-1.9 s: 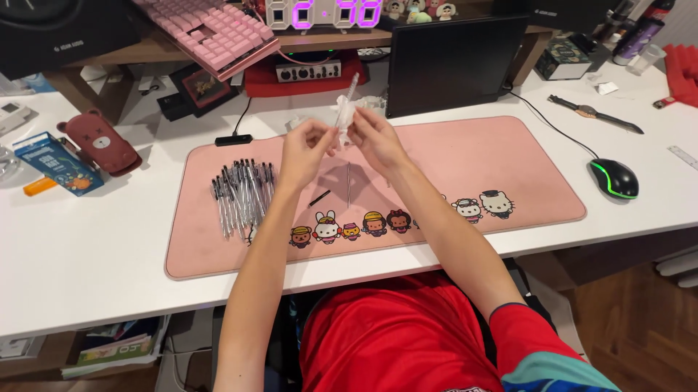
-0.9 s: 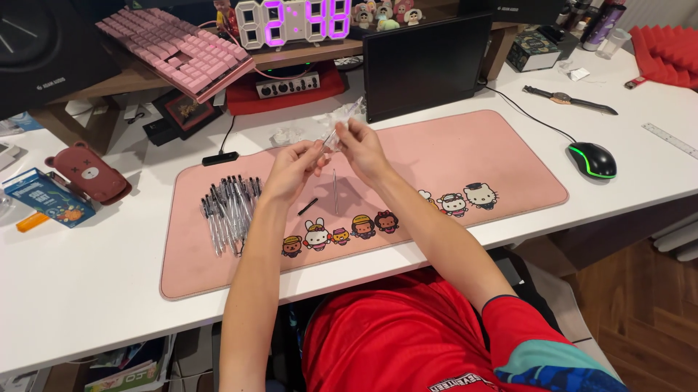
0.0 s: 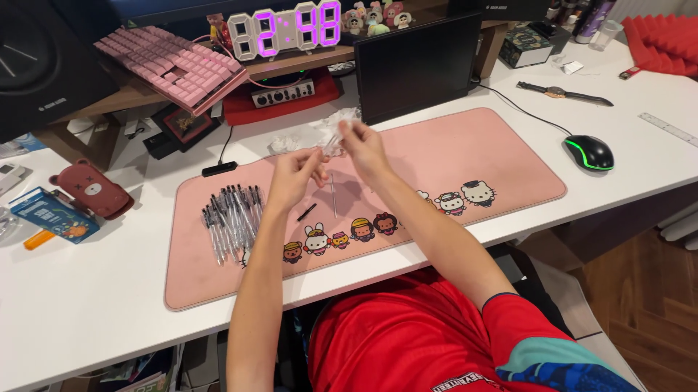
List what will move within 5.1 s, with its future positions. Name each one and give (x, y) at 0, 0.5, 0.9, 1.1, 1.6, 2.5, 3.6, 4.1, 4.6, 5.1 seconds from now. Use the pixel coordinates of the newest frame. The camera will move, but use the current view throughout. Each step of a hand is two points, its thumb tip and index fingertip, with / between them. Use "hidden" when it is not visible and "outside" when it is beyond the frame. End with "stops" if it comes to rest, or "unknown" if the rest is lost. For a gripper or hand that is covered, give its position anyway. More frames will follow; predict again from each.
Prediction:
clear pen barrel: (330, 145) (333, 141) (324, 149) (331, 142) (320, 147) (292, 134) (326, 159) (314, 139) (322, 142) (308, 136)
crumpled white tissue: (339, 131) (348, 117) (330, 141) (344, 126) (331, 139) (332, 136) (332, 133) (328, 136) (332, 139) (325, 148)
left hand: (322, 151)/(330, 159) (321, 151)/(327, 157) (317, 152)/(324, 157) (320, 155)/(326, 158) (318, 147)/(316, 140) (294, 138)/(307, 132) (325, 151)/(321, 147) (316, 147)/(311, 142) (328, 153)/(321, 150) (307, 142)/(308, 143)
right hand: (339, 123)/(335, 126) (350, 113)/(346, 117) (331, 131)/(329, 133) (347, 119)/(344, 122) (330, 131)/(329, 135) (341, 126)/(343, 132) (337, 128)/(335, 133) (333, 130)/(331, 132) (326, 136)/(326, 141) (323, 143)/(323, 143)

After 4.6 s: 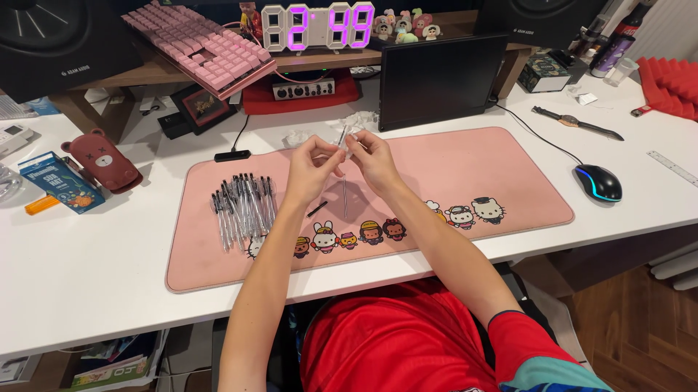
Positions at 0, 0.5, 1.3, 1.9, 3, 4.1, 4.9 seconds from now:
clear pen barrel: (340, 140) (327, 133) (315, 138) (317, 138) (339, 160) (314, 153) hidden
crumpled white tissue: (350, 138) (346, 146) (372, 158) stops
left hand: (346, 152)/(339, 149) (326, 138)/(326, 140) (314, 144)/(315, 147) (316, 143)/(317, 146) (339, 157)/(343, 165) (316, 156)/(316, 156) (332, 162)/(329, 165)
right hand: (344, 136)/(343, 140) (341, 141)/(341, 142) (376, 181)/(387, 184) (371, 180)/(375, 186) (365, 130)/(364, 127) (347, 157)/(349, 152) (339, 163)/(342, 168)

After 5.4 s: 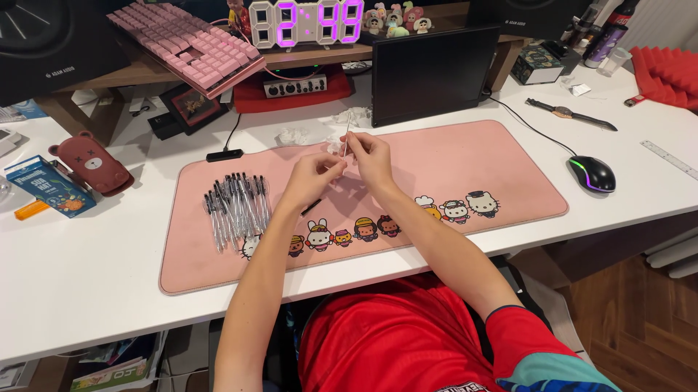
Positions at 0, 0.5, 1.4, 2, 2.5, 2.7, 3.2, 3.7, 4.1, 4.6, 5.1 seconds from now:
crumpled white tissue: (351, 152) (366, 149) (338, 140) (337, 147) (358, 129) (346, 138) (344, 139) (338, 143) (334, 154) (332, 154) (338, 156)
thin pen ink refill: (347, 139) (319, 125) (344, 126) (347, 132) (349, 151) (340, 160) (335, 174) (324, 152) (322, 143) (320, 147) (301, 134)
left hand: (346, 166)/(348, 167) (327, 151)/(327, 154) (334, 155)/(339, 155) (336, 158)/(342, 163) (343, 167)/(348, 168) (340, 159)/(344, 159) (339, 158)/(346, 156) (327, 144)/(326, 140) (328, 143)/(326, 139) (323, 138)/(319, 134) (288, 123)/(287, 121)
right hand: (346, 135)/(341, 138) (361, 157)/(360, 144) (343, 140)/(341, 134) (337, 143)/(335, 145) (359, 124)/(357, 131) (348, 130)/(346, 136) (343, 136)/(343, 142) (339, 138)/(340, 139) (325, 161)/(326, 159) (325, 161)/(327, 164) (329, 162)/(332, 163)

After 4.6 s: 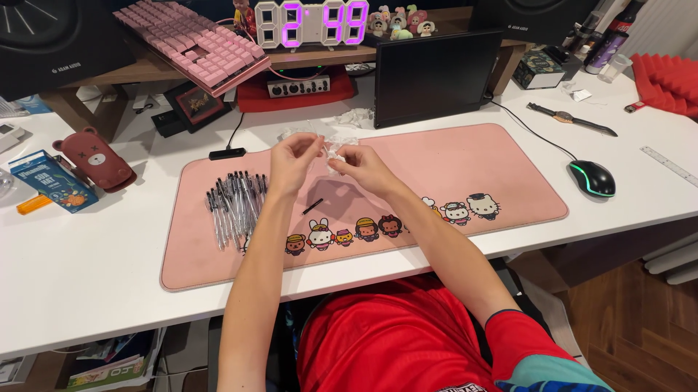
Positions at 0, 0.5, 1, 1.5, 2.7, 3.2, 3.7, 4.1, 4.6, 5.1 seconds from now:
clear pen barrel: hidden (303, 178) (303, 178) (303, 178) (333, 163) stops
crumpled white tissue: (335, 156) (341, 157) (349, 167) (348, 174) stops
thin pen ink refill: (323, 148) (304, 135) (304, 140) (322, 140) (361, 133) (365, 131) (368, 129) (368, 130) (351, 143) (340, 149)
left hand: (325, 140)/(322, 135) (292, 124)/(290, 122) (299, 129)/(296, 128) (316, 137)/(310, 135) (334, 169)/(329, 167) (333, 166)/(332, 161) stops
right hand: (327, 162)/(330, 165) (331, 163)/(334, 164) (342, 173)/(350, 156) (337, 153)/(334, 142) (386, 117)/(390, 111) (391, 114)/(394, 109) (393, 114)/(396, 108) (394, 113)/(397, 107) (361, 129)/(364, 124) (348, 139)/(347, 136)

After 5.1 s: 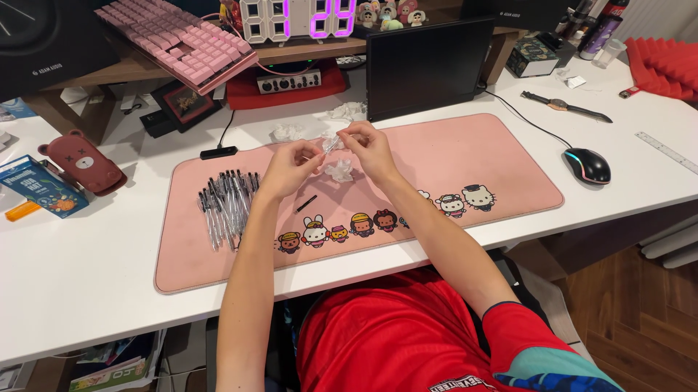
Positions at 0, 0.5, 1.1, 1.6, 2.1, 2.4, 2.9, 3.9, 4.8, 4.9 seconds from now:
clear pen barrel: (324, 155) (308, 152) (296, 176) (291, 189) (291, 189) (291, 189) (291, 189) (291, 189) hidden hidden
crumpled white tissue: (339, 171) (339, 171) (339, 171) (339, 171) (339, 170) (349, 133) (330, 150) (328, 138) (334, 139) (334, 140)
black pen cap piece: (306, 203) (306, 203) (305, 203) (321, 159) (311, 143) (320, 146) (320, 157) (324, 143) (330, 146) (329, 147)
left hand: (324, 158)/(323, 153) (310, 145)/(309, 143) (299, 177)/(293, 174) (317, 154)/(319, 159) (300, 147)/(300, 143) (310, 150)/(309, 145) (315, 154)/(316, 150) (320, 147)/(315, 127) (328, 155)/(327, 155) (329, 156)/(327, 155)
right hand: (340, 134)/(339, 131) (323, 159)/(322, 127) (311, 202)/(315, 199) (328, 160)/(330, 158) (339, 171)/(338, 165) (349, 134)/(346, 125) (326, 165)/(323, 162) (336, 140)/(331, 137) (336, 140)/(332, 140) (335, 141)/(332, 143)

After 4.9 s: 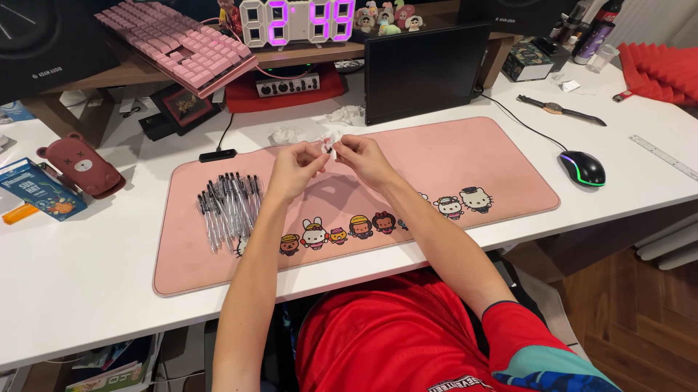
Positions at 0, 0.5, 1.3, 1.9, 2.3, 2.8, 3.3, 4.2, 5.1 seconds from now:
clear pen barrel: hidden hidden hidden hidden hidden (297, 177) (319, 159) stops
crumpled white tissue: (333, 144) (335, 141) (332, 145) (316, 173) stops
black pen cap piece: (328, 150) (331, 147) (328, 148) (326, 142) (331, 144) (335, 145) (345, 134) (349, 133) (335, 145)
left hand: (328, 159)/(326, 158) (330, 149)/(327, 155) (324, 153)/(321, 159) (323, 150)/(322, 156) (314, 144)/(318, 152) (300, 182)/(291, 182) (318, 159)/(318, 156) (325, 167)/(325, 160) (325, 161)/(325, 157)
right hand: (334, 145)/(331, 147) (337, 141)/(335, 146) (335, 145)/(334, 149) (334, 148)/(328, 142) (341, 138)/(338, 133) (344, 137)/(343, 133) (355, 123)/(356, 119) (359, 119)/(359, 118) (345, 131)/(340, 134)

